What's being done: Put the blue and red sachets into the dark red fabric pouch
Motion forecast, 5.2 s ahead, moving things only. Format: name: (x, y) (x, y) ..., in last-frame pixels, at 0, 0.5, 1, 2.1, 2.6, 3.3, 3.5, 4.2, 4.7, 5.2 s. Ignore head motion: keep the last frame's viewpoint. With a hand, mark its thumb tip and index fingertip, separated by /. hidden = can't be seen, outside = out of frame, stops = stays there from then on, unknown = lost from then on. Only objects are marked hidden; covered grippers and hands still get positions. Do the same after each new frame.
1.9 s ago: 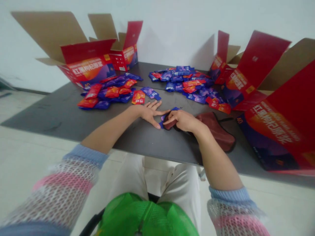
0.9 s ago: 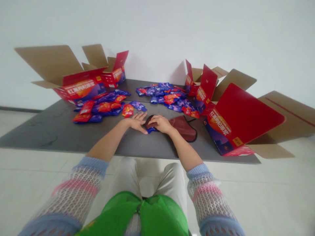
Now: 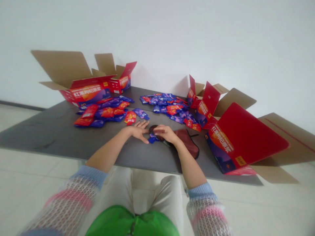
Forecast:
dark red-brown cloth with black trim: (184, 140) (189, 144) (185, 143) (188, 143) (190, 143) (190, 139) (188, 140) (194, 140) (183, 139) (189, 142)
blue sachet: (155, 136) (160, 131) (157, 132) (160, 131) (162, 130) (161, 129) (160, 131) (168, 125) (156, 126) (160, 129)
left hand: (148, 144)/(152, 130) (148, 144)/(153, 129) (147, 144)/(151, 130) (148, 144)/(154, 129) (148, 144)/(154, 130) (148, 144)/(153, 130) (147, 144)/(153, 131) (164, 131)/(167, 124) (158, 124)/(160, 126) (157, 127)/(158, 130)
right hand: (155, 133)/(152, 132) (164, 129)/(161, 127) (159, 127)/(154, 126) (166, 125)/(163, 122) (168, 126)/(165, 124) (166, 124)/(162, 124) (164, 127)/(158, 126) (178, 121)/(175, 117) (163, 124)/(157, 120) (164, 124)/(163, 123)

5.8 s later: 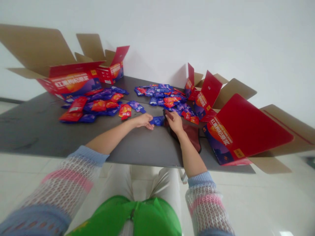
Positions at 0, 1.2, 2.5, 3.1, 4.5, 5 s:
dark red-brown cloth with black trim: (188, 132) (192, 137) (175, 133) (177, 132) (169, 132) (179, 133)
blue sachet: (158, 121) hidden (144, 127) (148, 132) stops
right hand: (166, 116)/(165, 115) (164, 122)/(166, 120) (156, 136)/(145, 140) (152, 130)/(143, 126) (145, 146)/(142, 146) (155, 124)/(149, 119)

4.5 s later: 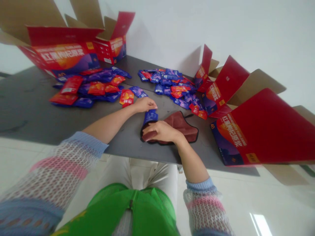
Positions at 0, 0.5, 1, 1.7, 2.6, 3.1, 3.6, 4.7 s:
dark red-brown cloth with black trim: (175, 126) (186, 128) (176, 127) (177, 126) (173, 123) (171, 120) (172, 118) (169, 121)
right hand: (148, 140)/(145, 139) (160, 116)/(153, 110) (147, 136)/(137, 131) (165, 109)/(159, 107) (143, 135)/(140, 124) (145, 139)/(140, 131) (144, 122)/(142, 115) (148, 133)/(142, 132)

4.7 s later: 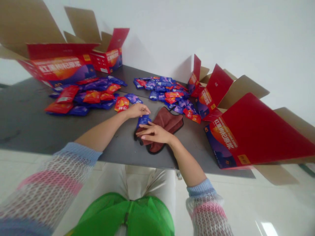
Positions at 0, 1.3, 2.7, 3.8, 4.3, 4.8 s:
blue sachet: (144, 121) (137, 127) (139, 122) (142, 117) (142, 124) (139, 127)
right hand: (142, 138)/(137, 137) (139, 126)/(138, 118) (147, 119)/(158, 117) (137, 129)/(142, 119) (149, 122)/(154, 119) (151, 118)/(151, 112)

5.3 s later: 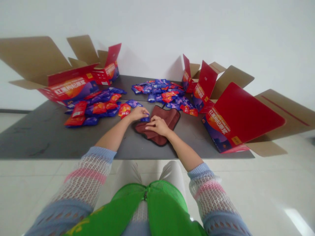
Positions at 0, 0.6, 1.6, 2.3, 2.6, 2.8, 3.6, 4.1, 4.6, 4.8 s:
dark red-brown cloth with black trim: (161, 123) (163, 122) (155, 123) (159, 122) (163, 123) (170, 122) (166, 121) (164, 123) (171, 121) (170, 122)
blue sachet: (145, 119) (142, 129) hidden (143, 121) (145, 123) stops
right hand: (146, 128)/(145, 125) (143, 126)/(145, 119) (139, 128)/(138, 123) (145, 130)/(143, 127) (146, 128)/(148, 127) (153, 121)/(155, 121) (147, 125)/(150, 125) (147, 132)/(152, 129) (153, 119)/(158, 119) (149, 123)/(156, 123)

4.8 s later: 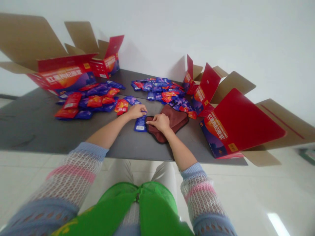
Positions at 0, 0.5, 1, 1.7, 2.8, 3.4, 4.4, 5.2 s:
dark red-brown cloth with black trim: (167, 122) (164, 120) (164, 120) (169, 119) (169, 120) (167, 116) (161, 118) (165, 118)
left hand: (144, 114)/(146, 113) (145, 113)/(146, 112) (145, 114)/(147, 113) (145, 112)/(144, 111) (145, 109)/(149, 107) (143, 125)/(147, 101) unknown
right hand: (146, 122)/(153, 123) (145, 122)/(151, 122) (148, 119)/(151, 118) (152, 115)/(154, 116) (153, 121)/(157, 117) (161, 107)/(167, 106) (141, 126)/(144, 116) (149, 128)/(142, 128)

